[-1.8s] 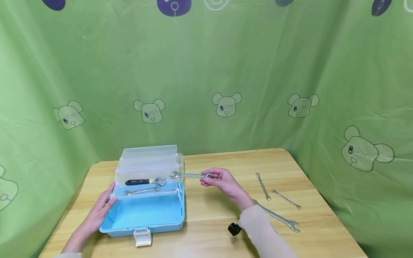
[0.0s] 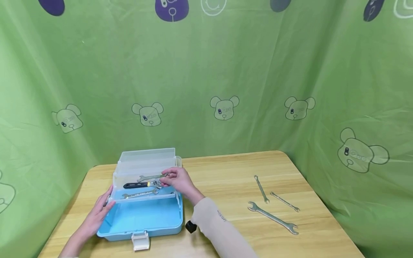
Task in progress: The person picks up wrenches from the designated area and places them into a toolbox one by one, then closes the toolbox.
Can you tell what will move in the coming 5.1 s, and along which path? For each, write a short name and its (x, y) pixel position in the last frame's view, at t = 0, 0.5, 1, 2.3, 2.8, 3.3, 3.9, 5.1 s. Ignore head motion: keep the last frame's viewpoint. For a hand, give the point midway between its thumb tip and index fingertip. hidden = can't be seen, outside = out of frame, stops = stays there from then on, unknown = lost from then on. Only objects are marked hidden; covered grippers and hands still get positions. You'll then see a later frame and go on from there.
right hand: (172, 176) (172, 176) (173, 176) (173, 177) (174, 178) (176, 178) (180, 178) (285, 205)

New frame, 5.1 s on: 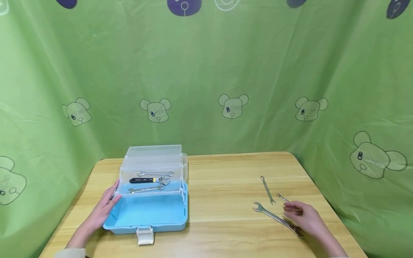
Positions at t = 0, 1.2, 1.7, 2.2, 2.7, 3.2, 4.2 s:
large silver open-end wrench: (277, 219) (277, 217) (276, 212) (275, 208) (275, 207) (275, 200) (260, 197)
right hand: (292, 208) (299, 227) (297, 220) (295, 210) (296, 208) (299, 205) (287, 203)

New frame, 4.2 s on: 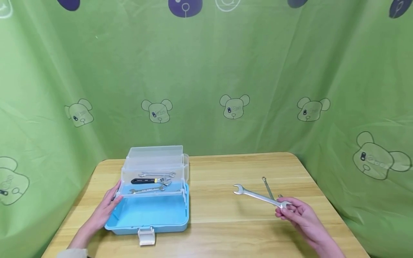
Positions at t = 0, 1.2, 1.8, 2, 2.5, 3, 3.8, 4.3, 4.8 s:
large silver open-end wrench: (262, 198) (216, 184) (195, 177) (188, 170) (174, 162) (166, 161) (163, 161) (159, 163) (157, 164)
right hand: (289, 205) (239, 188) (217, 179) (210, 173) (195, 163) (187, 160) (184, 158) (182, 161) (181, 161)

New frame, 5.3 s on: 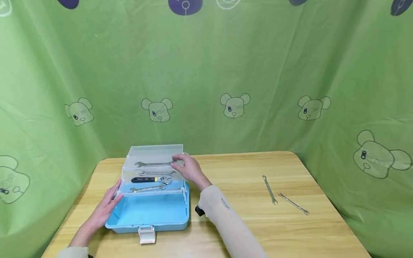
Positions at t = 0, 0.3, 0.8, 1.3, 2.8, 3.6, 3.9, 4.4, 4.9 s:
right hand: (182, 160) (182, 160) (183, 160) (207, 161) (314, 212) (310, 211) (309, 209) (310, 205) (306, 199)

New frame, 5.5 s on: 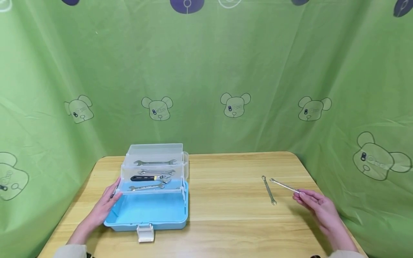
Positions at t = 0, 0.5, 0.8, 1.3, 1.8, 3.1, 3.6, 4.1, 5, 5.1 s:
small thin silver wrench: (286, 187) (284, 183) (273, 180) (246, 177) (225, 172) (181, 155) (170, 155) (167, 157) (161, 159) (161, 159)
right hand: (308, 192) (305, 189) (294, 186) (268, 181) (246, 174) (201, 155) (190, 153) (184, 154) (181, 156) (181, 157)

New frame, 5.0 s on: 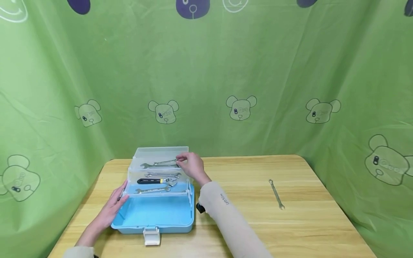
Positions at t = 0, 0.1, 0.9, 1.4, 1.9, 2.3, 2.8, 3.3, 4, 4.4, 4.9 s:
small silver combination wrench: (277, 194) (277, 194) (277, 194) (277, 194) (277, 194) (277, 194) (276, 193) (272, 194) (270, 196) (269, 196) (263, 192)
right hand: (187, 159) (187, 159) (187, 160) (216, 158) (274, 178) (292, 195) (288, 200) (287, 202) (287, 203) (286, 202) (280, 190)

